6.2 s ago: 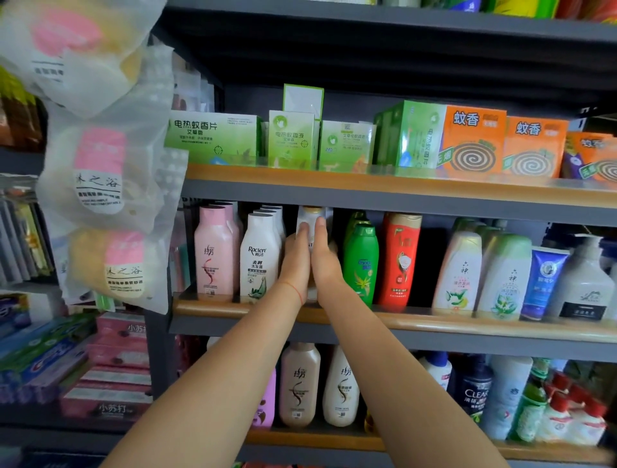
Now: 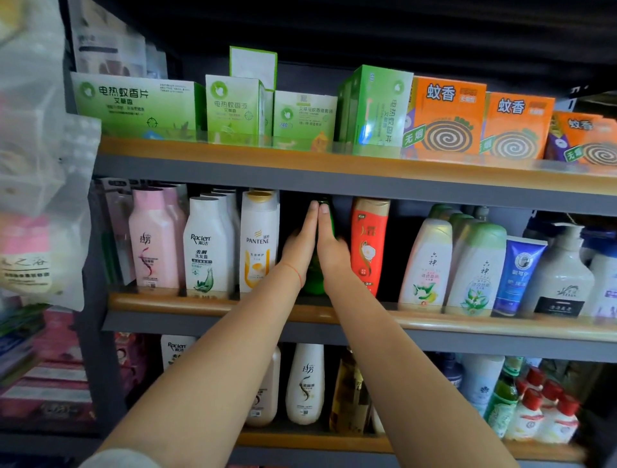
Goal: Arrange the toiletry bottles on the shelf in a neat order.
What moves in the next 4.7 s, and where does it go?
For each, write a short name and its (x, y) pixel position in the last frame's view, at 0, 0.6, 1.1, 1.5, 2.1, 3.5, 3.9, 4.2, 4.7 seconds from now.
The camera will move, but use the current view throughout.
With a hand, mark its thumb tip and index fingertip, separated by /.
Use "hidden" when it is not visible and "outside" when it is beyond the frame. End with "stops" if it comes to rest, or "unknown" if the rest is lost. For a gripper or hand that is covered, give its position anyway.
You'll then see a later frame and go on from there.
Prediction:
green shampoo bottle: (316, 251) (315, 249) (311, 252) (314, 253) (315, 258) (304, 253) (300, 256) stops
left hand: (317, 201)/(320, 225) (321, 204)/(311, 223) (317, 203)/(304, 226) (321, 208)/(306, 227) (328, 216)/(317, 236) (298, 267)/(308, 262) (377, 244)/(361, 225) (356, 212)/(368, 227) (370, 206)/(374, 226)

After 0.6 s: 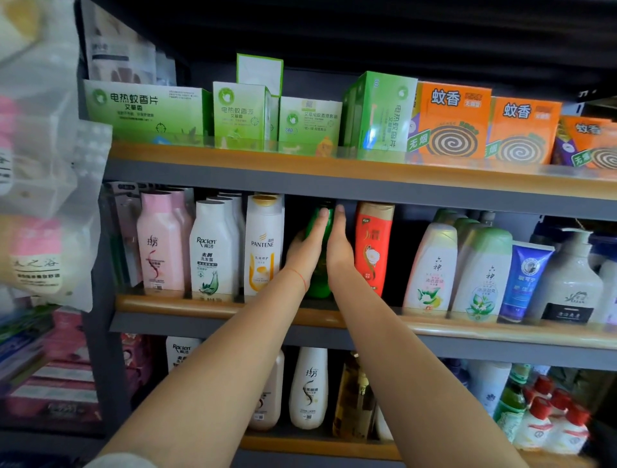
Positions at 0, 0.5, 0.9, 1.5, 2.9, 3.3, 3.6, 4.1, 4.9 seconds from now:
green shampoo bottle: (319, 253) (315, 255) (318, 257) (319, 261) (308, 257) (304, 260) stops
red shampoo bottle with gold cap: (372, 248) (372, 248) (372, 248) (372, 248) (372, 248) (370, 247) (365, 254) (367, 255) (356, 256)
left hand: (326, 208)/(315, 227) (321, 207)/(308, 229) (325, 212)/(310, 231) (333, 220)/(321, 239) (302, 270)/(312, 265) (381, 249)/(366, 229) (361, 216)/(372, 231) (375, 211)/(378, 230) (356, 214)/(361, 232)

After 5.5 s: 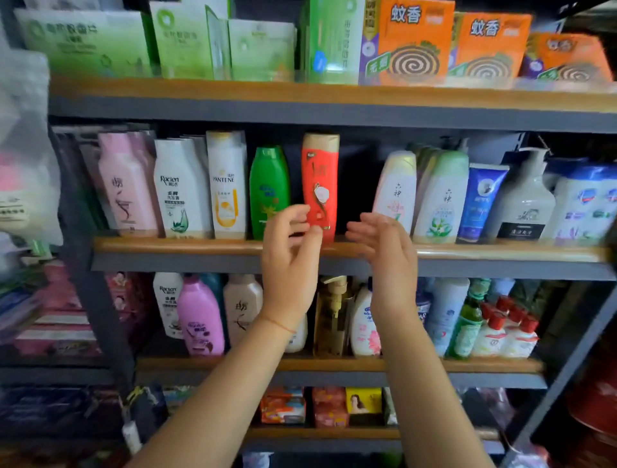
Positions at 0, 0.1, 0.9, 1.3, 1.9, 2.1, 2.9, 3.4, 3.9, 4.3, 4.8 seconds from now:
white Racien bottle with brown motif: (169, 304) (169, 304) (169, 304) (169, 304) (158, 300) (154, 296) (166, 297) (174, 293) (174, 290) stops
left hand: (314, 225)/(314, 211) (305, 264)/(316, 266) (246, 333)/(234, 321) (213, 335)/(188, 327) (155, 299)/(151, 290) (147, 287)/(164, 283) (151, 297)/(151, 291) (169, 297)/(172, 289) (167, 285)/(171, 281) (165, 283)/(177, 284) (160, 285)/(173, 286)
right hand: (378, 222)/(360, 218) (376, 267)/(356, 269) (279, 335)/(281, 315) (233, 351)/(226, 347) (156, 316)/(161, 297) (123, 285)/(154, 264) (151, 296)/(164, 290) (170, 295)/(173, 298) (157, 280)/(194, 293) (158, 279)/(193, 290) (165, 283)/(178, 295)

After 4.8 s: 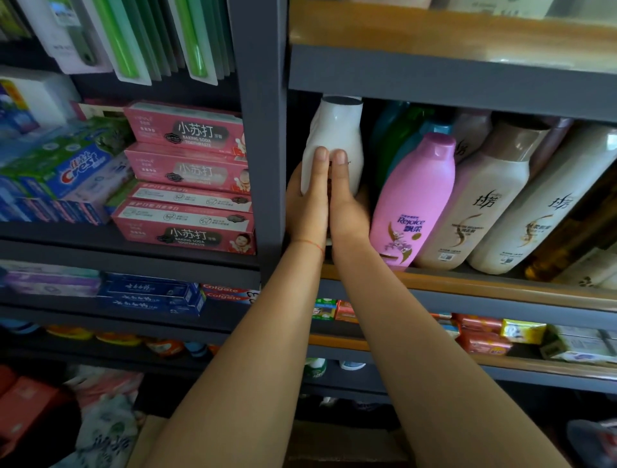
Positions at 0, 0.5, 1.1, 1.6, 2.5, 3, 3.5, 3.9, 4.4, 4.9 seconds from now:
white Racien bottle with brown motif: (333, 162) (334, 175) (334, 178) (334, 185) (344, 193) stops
pink Rejoice bottle: (414, 201) (414, 201) (414, 201) (414, 201) (414, 201) (421, 192) (404, 199) (404, 202) (402, 197) (401, 197)
left hand: (319, 156)/(324, 162) (322, 164)/(325, 171) (332, 170)/(318, 167) (333, 182)/(319, 175) (354, 256)/(341, 234) (467, 170)/(419, 130) (443, 154)/(421, 138) (453, 153)/(424, 136) (447, 154)/(416, 135) (438, 176)/(392, 168)
right hand: (334, 152)/(329, 177) (340, 160)/(333, 184) (342, 174)/(338, 184) (344, 192)/(339, 190) (409, 251)/(393, 240) (425, 257)/(422, 222) (405, 265)/(418, 214) (412, 256)/(430, 211) (407, 251)/(424, 206) (414, 231)/(440, 206)

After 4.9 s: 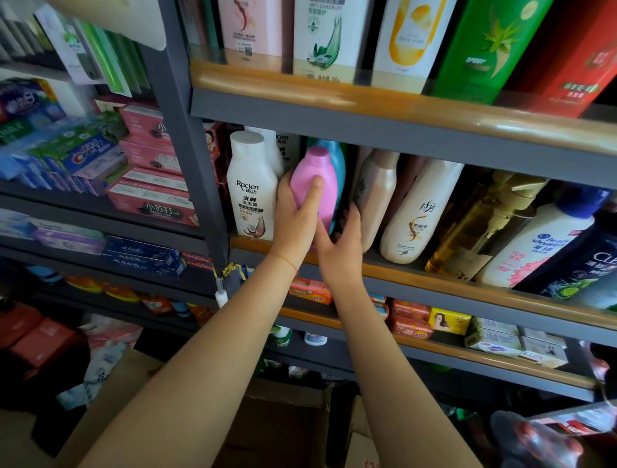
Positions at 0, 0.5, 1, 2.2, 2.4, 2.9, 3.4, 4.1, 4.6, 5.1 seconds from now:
beige bottle with brown cap: (372, 200) (372, 200) (372, 200) (372, 200) (372, 200) (372, 200) (372, 200) (370, 198) (357, 202) (357, 201)
left hand: (320, 179)/(306, 171) (303, 175)/(311, 179) (282, 238)/(284, 219) (298, 226)/(286, 223) (299, 226)/(287, 224) (298, 227)/(287, 225) (298, 227)/(288, 227) (331, 240)/(341, 232) (329, 235)/(328, 224) (334, 238)/(333, 221)
right hand: (315, 220)/(349, 203) (307, 187)/(322, 190) (306, 187)/(320, 189) (314, 182)/(333, 177) (312, 185)/(328, 174) (314, 180)/(327, 178) (300, 192)/(322, 186) (355, 212)/(369, 219) (352, 230)/(356, 223) (350, 229)/(367, 226)

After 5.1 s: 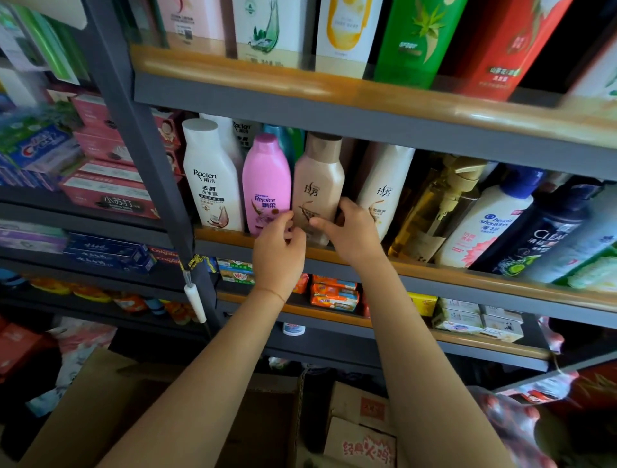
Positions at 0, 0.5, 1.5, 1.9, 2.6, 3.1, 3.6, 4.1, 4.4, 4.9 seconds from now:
beige bottle with brown cap: (317, 188) (326, 184) (336, 167) (338, 165) (334, 182) (330, 190) (318, 185) stops
left hand: (295, 225)/(295, 209) (323, 192)/(301, 177) (332, 158)/(316, 162) (339, 155)/(319, 156) (335, 181)/(317, 176) (321, 208)/(311, 192) (299, 234)/(294, 211) (354, 227)/(359, 211) (365, 196)/(373, 198) (364, 188)/(354, 187)
right hand: (311, 216)/(329, 213) (327, 200)/(333, 202) (340, 158)/(346, 168) (339, 153)/(346, 167) (341, 182)/(341, 181) (326, 190)/(335, 185) (311, 187)/(329, 184) (385, 218)/(397, 204) (364, 205)/(390, 196) (369, 212)/(382, 203)

